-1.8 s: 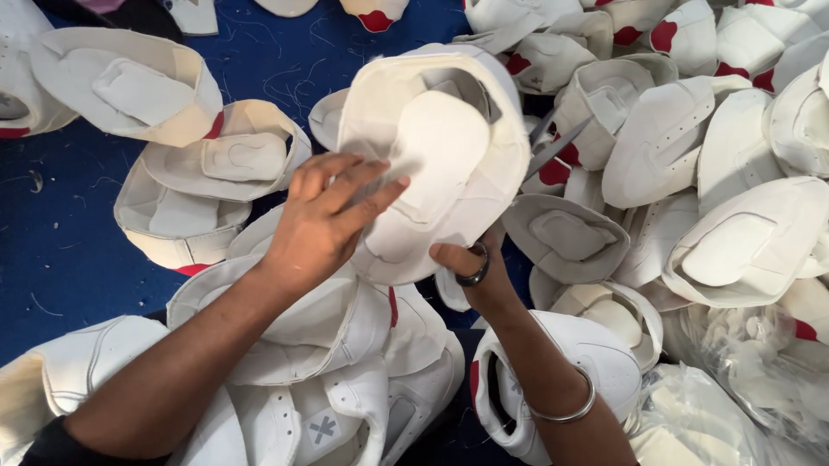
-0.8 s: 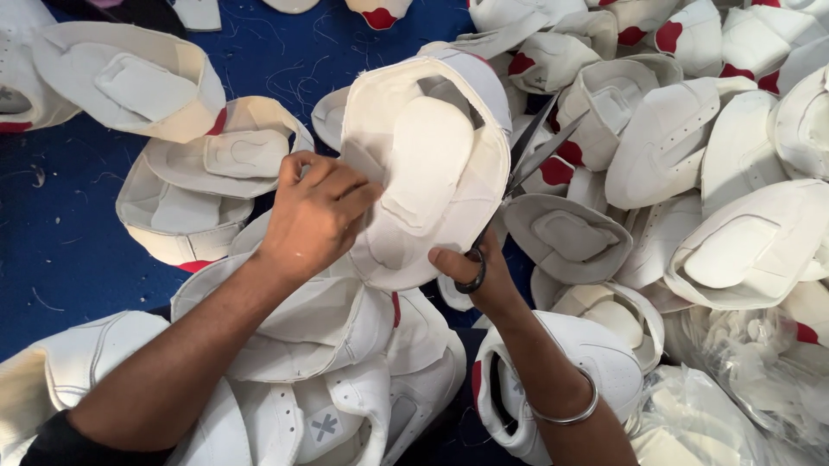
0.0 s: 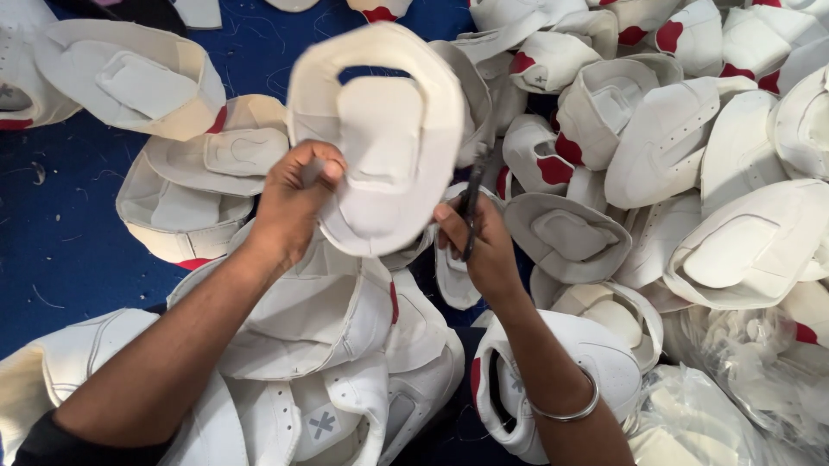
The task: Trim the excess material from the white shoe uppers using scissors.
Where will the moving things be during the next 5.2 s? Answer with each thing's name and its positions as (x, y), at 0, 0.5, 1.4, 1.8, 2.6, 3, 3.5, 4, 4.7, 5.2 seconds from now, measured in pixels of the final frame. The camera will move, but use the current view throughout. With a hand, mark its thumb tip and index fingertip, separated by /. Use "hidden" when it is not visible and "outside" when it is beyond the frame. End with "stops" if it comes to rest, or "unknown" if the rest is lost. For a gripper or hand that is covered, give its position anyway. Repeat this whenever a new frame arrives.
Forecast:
black metal scissors: (474, 188) (401, 204) (388, 211) (456, 211) (546, 171) (553, 187) (556, 182) (570, 183) (546, 214) (507, 218)
white shoe upper with red heel: (376, 136) (323, 106) (349, 124) (347, 120) (430, 156) (434, 148) (437, 139) (418, 163) (421, 207) (423, 218)
left hand: (344, 168)/(343, 171) (306, 141)/(302, 143) (323, 151)/(316, 152) (310, 143)/(305, 141) (348, 160)/(361, 153) (352, 177)/(361, 159) (358, 177)/(366, 160) (331, 148)/(337, 136) (377, 196)/(387, 162) (392, 225)/(408, 219)
right hand: (445, 212)/(444, 214) (411, 251)/(441, 234) (413, 264)/(432, 253) (435, 223)/(444, 225) (465, 203)/(466, 178) (466, 212)/(474, 182) (463, 206)/(467, 178) (477, 200)/(500, 197) (486, 202)/(517, 198) (483, 209)/(501, 203)

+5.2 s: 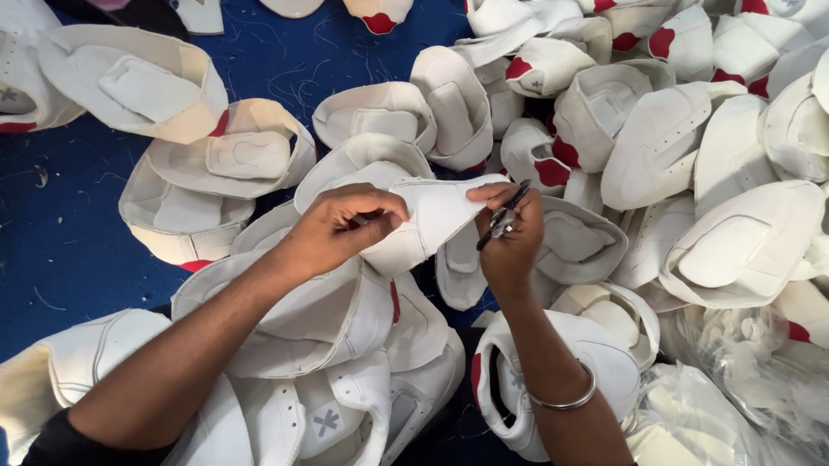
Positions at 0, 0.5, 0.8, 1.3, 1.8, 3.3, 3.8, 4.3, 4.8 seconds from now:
black metal scissors: (504, 220) (452, 210) (454, 189) (427, 209) (390, 230) (387, 226) (544, 169) (616, 173) (624, 201)
white shoe upper with red heel: (421, 220) (407, 218) (361, 123) (346, 131) (361, 139) (365, 153) (379, 174) (498, 142) hidden
left hand: (391, 227)/(407, 221) (370, 204)/(373, 204) (294, 174)/(306, 154) (290, 168)/(297, 151) (309, 170)/(313, 162) (319, 162)/(323, 164) (268, 152)/(276, 134) (286, 140)/(274, 134) (312, 159)/(294, 148)
right hand: (481, 211)/(498, 205) (476, 209)/(484, 199) (437, 254)/(438, 248) (489, 248)/(433, 285) (465, 260)/(410, 306) (436, 276)/(416, 304) (464, 209)/(476, 176) (592, 177)/(595, 175) (664, 179)/(622, 185)

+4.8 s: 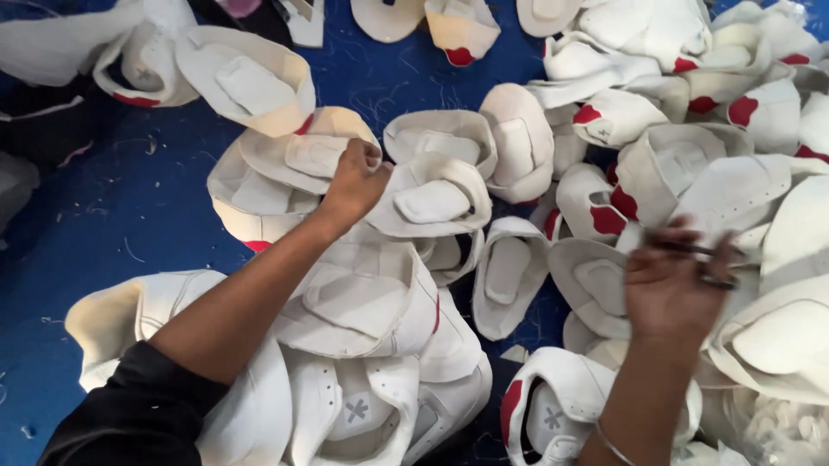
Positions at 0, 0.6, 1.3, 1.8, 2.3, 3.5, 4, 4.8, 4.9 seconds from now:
black metal scissors: (693, 252) (639, 213) (694, 239) (736, 260) (620, 210) (614, 190) (580, 238) (532, 224) (526, 220)
white shoe upper with red heel: (247, 79) (258, 60) (578, 181) (590, 179) (501, 178) (493, 128) (495, 140) (401, 57) (409, 64)
white shoe upper with red heel: (145, 58) (145, 58) hidden hidden (535, 257) (538, 264) (542, 242) (555, 289) (555, 289)
left hand: (389, 162)/(374, 149) (273, 102)/(273, 89) (359, 220)/(370, 140) (410, 121)/(449, 142) (412, 122)/(434, 148) (455, 202)/(456, 184) (423, 191)/(435, 174) (397, 127)/(387, 93) (400, 123)/(394, 94)
right hand: (740, 237)/(695, 236) (618, 217)/(601, 229) (613, 222)/(597, 228) (636, 226)/(632, 230) (568, 226)/(593, 237) (562, 225)/(551, 227) (562, 284)/(590, 272) (516, 279)/(565, 266) (512, 271)/(559, 268)

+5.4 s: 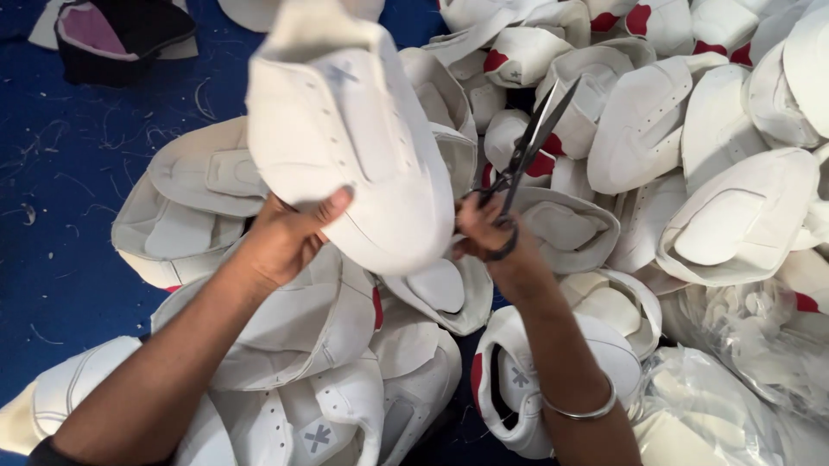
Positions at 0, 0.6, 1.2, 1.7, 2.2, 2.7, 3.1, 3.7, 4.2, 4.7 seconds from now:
black metal scissors: (521, 158) (442, 198) (407, 203) (408, 200) (397, 213) (396, 210) (398, 213) (431, 194) (529, 169) (525, 177)
white shoe upper with red heel: (347, 136) (265, 107) (271, 108) (284, 113) (275, 113) (296, 122) (287, 118) (301, 128) (452, 147) (431, 141)
left hand: (344, 199)/(346, 166) (303, 163)/(296, 123) (322, 178)/(311, 137) (330, 184)/(318, 142) (315, 171)/(304, 129) (329, 188)/(326, 152) (319, 182)/(315, 141) (332, 190)/(326, 151) (416, 306)/(438, 247) (385, 221)/(374, 184)
right hand: (466, 212)/(459, 209) (434, 246)/(471, 247) (412, 254)/(450, 249) (415, 245)/(452, 243) (417, 260)/(447, 254) (408, 255)/(448, 251) (402, 266)/(451, 254) (416, 251)/(445, 246) (460, 230)/(446, 215) (442, 240)/(444, 197)

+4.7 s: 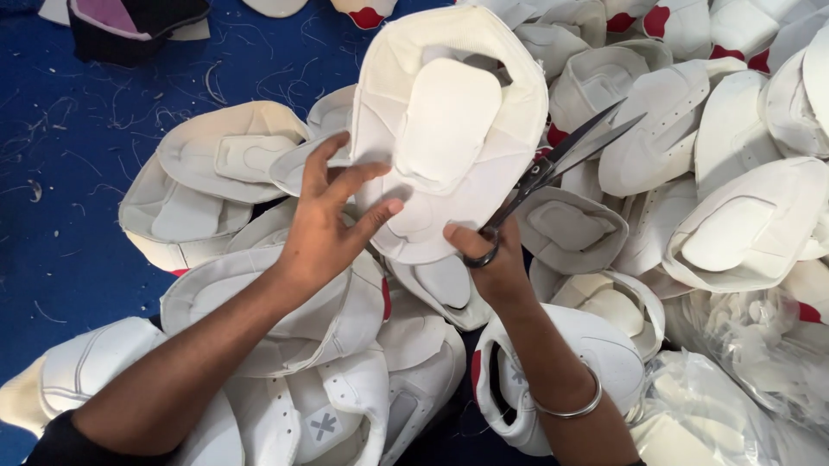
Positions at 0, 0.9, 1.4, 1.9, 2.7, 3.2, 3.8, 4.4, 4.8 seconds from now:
black metal scissors: (540, 171) (399, 207) (400, 205) (404, 198) (496, 160) (548, 145) (620, 159) (600, 146) (591, 165)
white shoe upper with red heel: (447, 129) (338, 105) (335, 107) (356, 116) (379, 117) (443, 156) (560, 105) hidden hidden
white shoe upper with red heel: (440, 285) (440, 285) (440, 285) (440, 285) (440, 285) (440, 285) (440, 285) (440, 285) (438, 268)
left hand: (396, 209)/(386, 171) (309, 139)/(305, 138) (307, 140)/(304, 140) (323, 150)/(320, 148) (332, 157)/(324, 156) (299, 128)/(298, 125) (308, 150)/(311, 145) (379, 273)/(413, 260) (399, 244)/(408, 237)
right hand: (453, 231)/(456, 188) (418, 245)/(448, 226) (435, 249)/(448, 232) (417, 244)/(453, 233) (469, 210)/(467, 208) (477, 205)/(467, 177) (622, 181)/(607, 161) (544, 164)/(531, 172) (554, 165)/(537, 169)

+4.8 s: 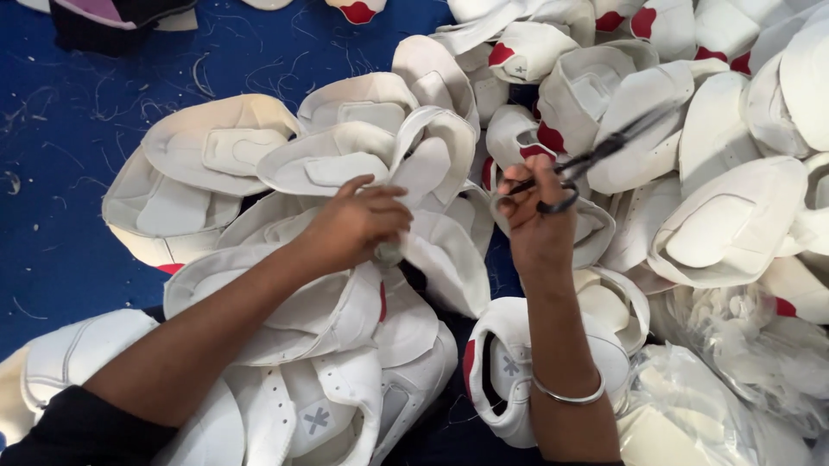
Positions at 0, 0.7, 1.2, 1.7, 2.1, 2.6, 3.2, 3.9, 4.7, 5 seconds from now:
black metal scissors: (579, 164) (564, 146) (593, 134) (483, 182) (409, 194) (406, 195) (463, 159) (414, 205) (507, 144) (544, 170)
white shoe upper with red heel: (438, 259) (410, 156) (436, 181) (311, 65) (303, 67) (274, 63) (277, 58) (289, 79) (310, 73) (471, 149)
white shoe upper: (430, 158) (416, 224) (408, 263) (385, 168) (373, 172) (356, 166) (339, 165) (328, 197) (369, 194) (369, 194)
left hand: (391, 242)/(401, 234) (277, 132)/(286, 123) (388, 238)/(387, 199) (305, 137)/(306, 121) (310, 136)/(313, 124) (234, 92)/(271, 92) (265, 141)/(273, 115) (288, 129)/(300, 121) (313, 170)/(313, 136) (395, 255)/(398, 219)
right hand: (544, 164)/(528, 168) (505, 207)/(488, 165) (495, 197)/(503, 162) (467, 198)/(473, 194) (421, 251)/(456, 228) (424, 253)/(461, 236) (443, 223)/(467, 208) (425, 270)/(461, 240) (492, 192)/(466, 209) (501, 195)/(452, 178)

